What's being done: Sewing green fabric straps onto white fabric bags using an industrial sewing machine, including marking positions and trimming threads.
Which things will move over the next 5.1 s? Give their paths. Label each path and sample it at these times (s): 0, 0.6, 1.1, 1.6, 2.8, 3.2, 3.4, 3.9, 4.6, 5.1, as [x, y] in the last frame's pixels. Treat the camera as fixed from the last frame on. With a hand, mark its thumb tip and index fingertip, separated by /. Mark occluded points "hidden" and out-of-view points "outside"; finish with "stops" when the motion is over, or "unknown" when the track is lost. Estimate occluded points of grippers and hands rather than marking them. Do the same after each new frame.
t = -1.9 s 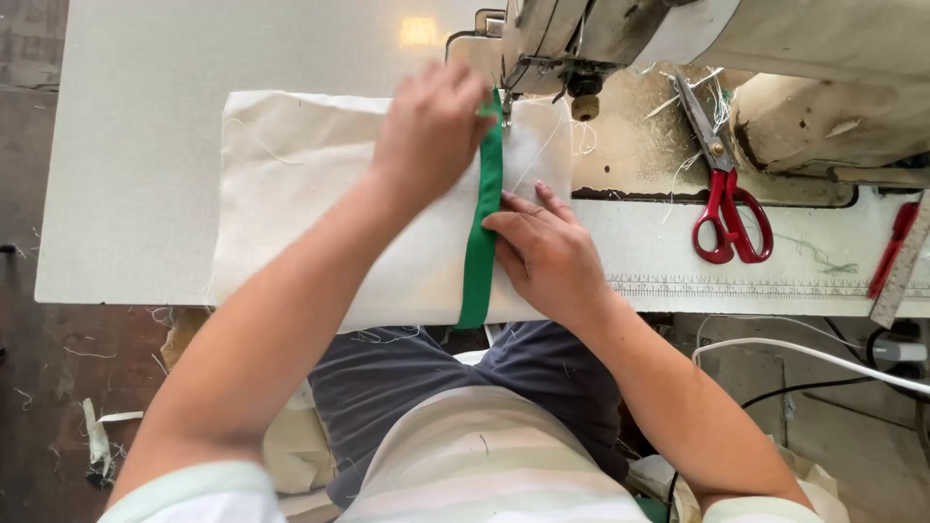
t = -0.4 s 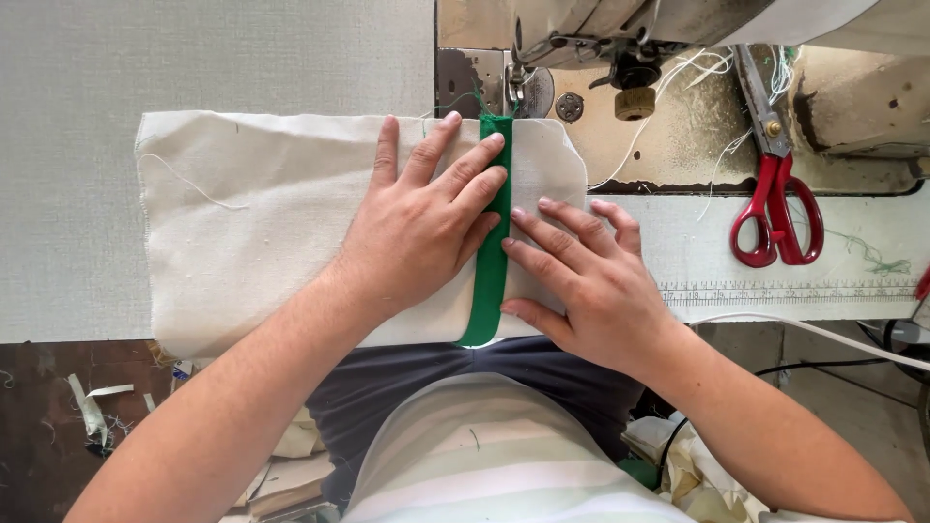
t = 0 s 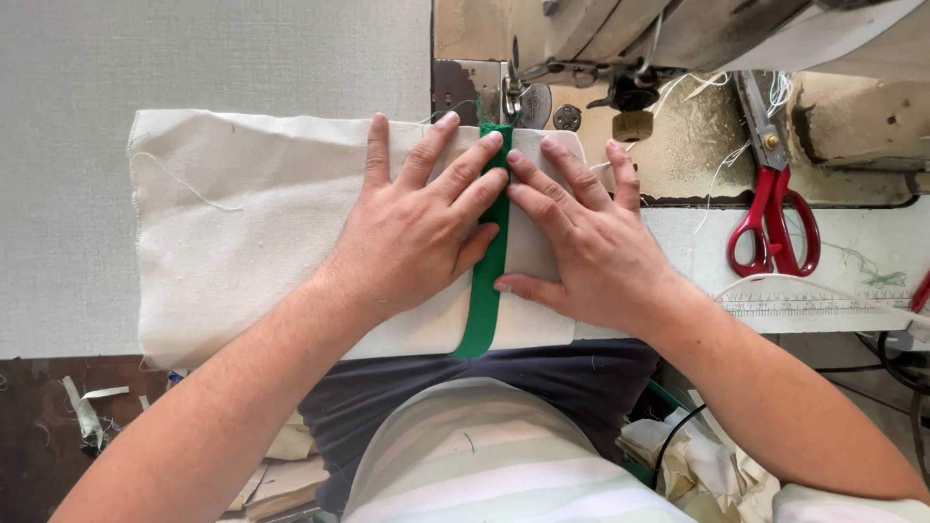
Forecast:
white fabric bag panel: [337, 232] [342, 206] [344, 211] [340, 220] [376, 258] [348, 239] [349, 230] [345, 177] [350, 198] [351, 169]
green fabric strap: [491, 247] [491, 234] [492, 237] [492, 250] [506, 280] [504, 250] [503, 241] [503, 193] [502, 223] [501, 215]
left hand: [502, 226]/[500, 170] [503, 191]/[504, 134] [505, 191]/[504, 134] [509, 208]/[504, 150] [494, 405]/[464, 420] [509, 278]/[504, 203] [508, 282]/[501, 202] [507, 223]/[500, 140] [510, 273]/[495, 198] [507, 268]/[498, 181]

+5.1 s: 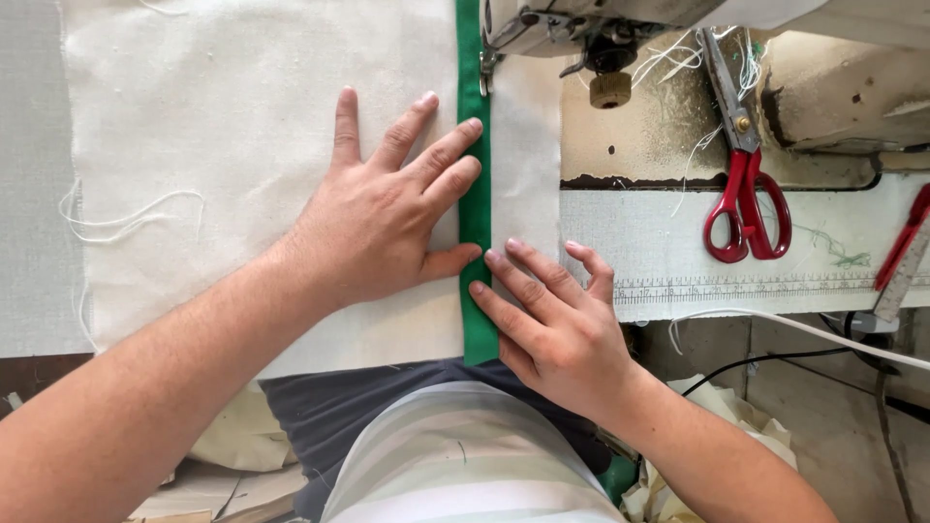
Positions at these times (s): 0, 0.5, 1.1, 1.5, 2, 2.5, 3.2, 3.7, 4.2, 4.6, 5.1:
white fabric bag panel: [312, 145] [301, 94] [305, 93] [311, 61] [356, 41] [316, 41] [309, 55] [302, 72] [298, 83] [291, 84] [304, 86]
green fabric strap: [475, 196] [474, 157] [477, 176] [475, 154] [475, 171] [480, 158] [473, 165] stops
metal ruler: [905, 272] [905, 272] [905, 272] [905, 272] outside outside [445, 305] [447, 311] stops
red pen: [902, 240] [902, 240] [902, 240] [902, 240] [902, 240] [902, 240] [902, 240] [911, 232] [780, 239] [609, 247] [510, 252]
left hand: [482, 252]/[471, 161] [480, 187]/[471, 93] [485, 235]/[477, 143] [486, 196]/[477, 102] [493, 236]/[489, 135] [501, 264]/[503, 165] [467, 261]/[437, 152] [453, 256]/[439, 177] [446, 250]/[438, 172] [450, 254]/[444, 186] [455, 256]/[448, 186]
right hand: [495, 314]/[473, 286] [486, 275]/[473, 232] [492, 317]/[479, 275] [492, 279]/[480, 238] [914, 241]/[929, 233] outside [482, 414]/[490, 401] [890, 209]/[921, 240] unknown

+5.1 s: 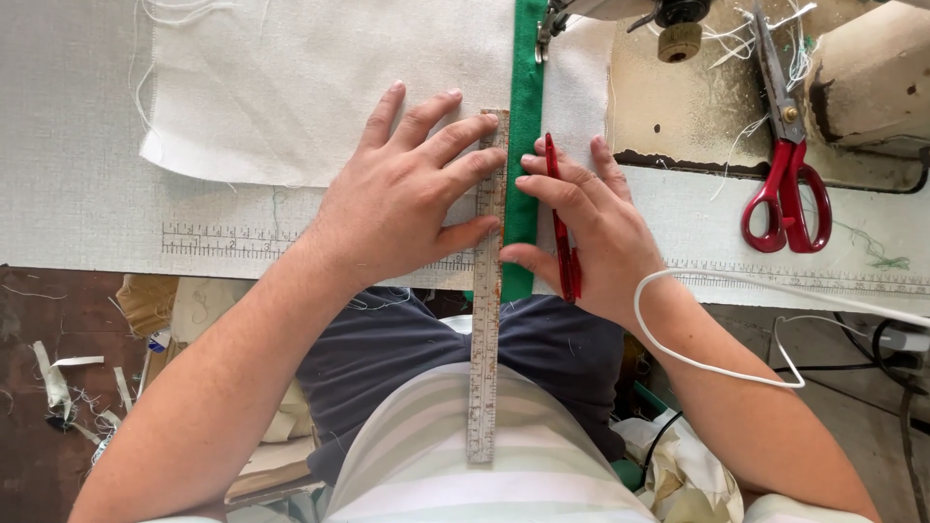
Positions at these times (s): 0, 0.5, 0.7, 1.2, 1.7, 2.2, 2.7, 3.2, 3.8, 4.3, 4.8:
white fabric bag panel: [378, 44] [374, 35] [368, 29] [366, 32] [362, 39] [367, 39] [396, 17] outside outside outside outside
green fabric strap: [525, 145] [525, 140] [526, 137] [527, 139] [524, 142] [526, 144] [541, 135] [541, 135] [541, 135] [550, 132] [537, 129]
metal ruler: [487, 286] [487, 295] [487, 296] [491, 284] [488, 283] [493, 281] [521, 278] [526, 295] [478, 340] outside outside
red pen: [559, 218] [579, 218] [656, 142] [614, 68] [609, 78] [617, 77] outside outside stops
left hand: [501, 223]/[500, 154] [508, 223]/[517, 157] [521, 228]/[516, 161] [524, 223]/[509, 165] [522, 224]/[507, 166] [523, 222]/[508, 166] [522, 212]/[521, 136] [492, 182]/[496, 123] [517, 193]/[522, 120] [528, 224]/[534, 154] [532, 151]/[528, 95]
right hand: [505, 249]/[520, 184] [533, 222]/[534, 175] [604, 117]/[581, 102] [551, 81]/[563, 89] [551, 86]/[565, 94] [558, 83]/[571, 95] outside [593, 364]/[579, 344] [433, 356]/[417, 361] outside outside

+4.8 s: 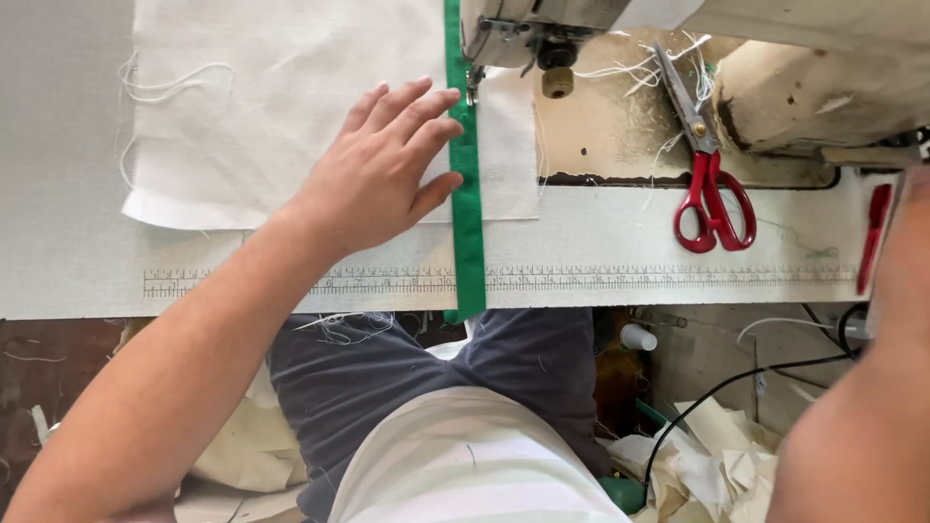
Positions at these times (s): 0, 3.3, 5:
white fabric bag panel: [327, 58] [338, 56] [353, 167]
green fabric strap: [464, 160] [468, 77] [446, 75]
right hand: [877, 174]/[886, 167] [466, 286]/[485, 264] unknown

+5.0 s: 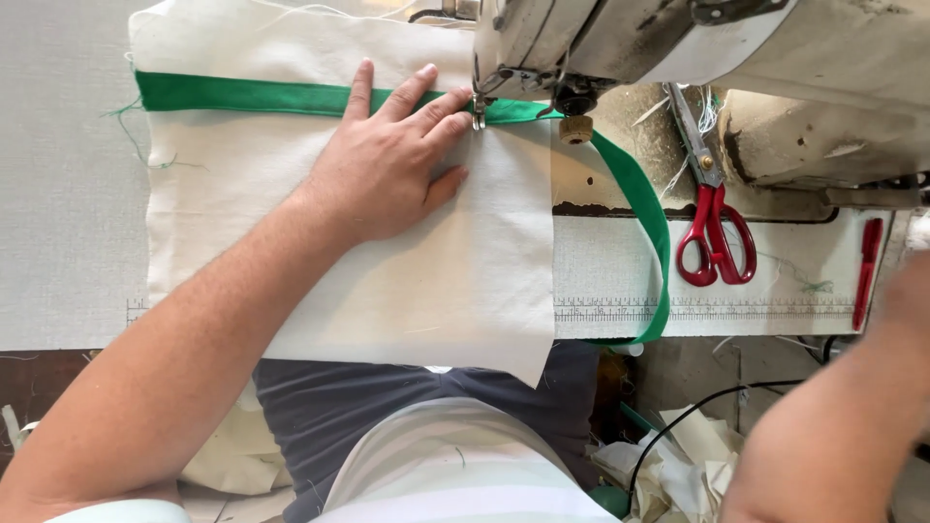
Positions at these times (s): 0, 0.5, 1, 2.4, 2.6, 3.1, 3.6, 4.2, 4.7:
white fabric bag panel: [349, 196] [346, 188] [354, 195] [545, 222] [533, 252] [541, 260] [533, 252] [554, 236] [561, 234]
green fabric strap: [450, 105] [446, 102] [455, 101] [471, 203] [466, 209] [470, 210] [473, 247] [473, 208] [476, 226]
red-handled scissors: [711, 186] [711, 186] [711, 186] [711, 186] [713, 192] [740, 236] [753, 254] stops
left hand: [467, 172]/[466, 117] [466, 168]/[464, 111] [445, 149]/[450, 101] [622, 253]/[722, 233] [604, 241]/[623, 224] [606, 240]/[602, 224] [473, 321]/[455, 214] [501, 275]/[466, 250] [494, 305]/[482, 199]

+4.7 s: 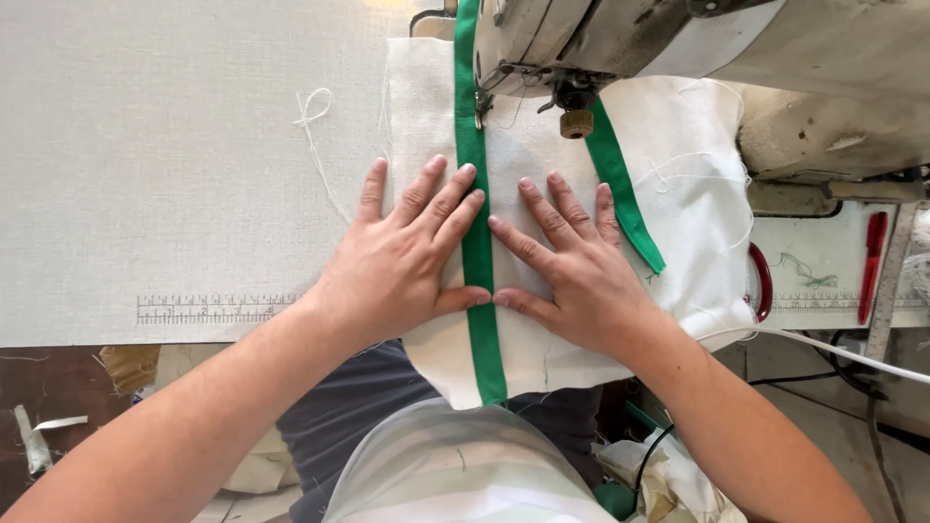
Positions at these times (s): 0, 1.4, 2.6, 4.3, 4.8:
white fabric bag panel: [559, 225] [556, 176] [535, 88] outside outside
green fabric strap: [475, 218] [469, 182] [467, 86] outside [72, 53]
left hand: [493, 296]/[481, 191] [486, 311]/[473, 207] [486, 165]/[473, 63] [484, 46]/outside [299, 78]/[162, 9]
right hand: [497, 296]/[490, 221] [498, 316]/[499, 232] [490, 163]/[495, 103] unknown

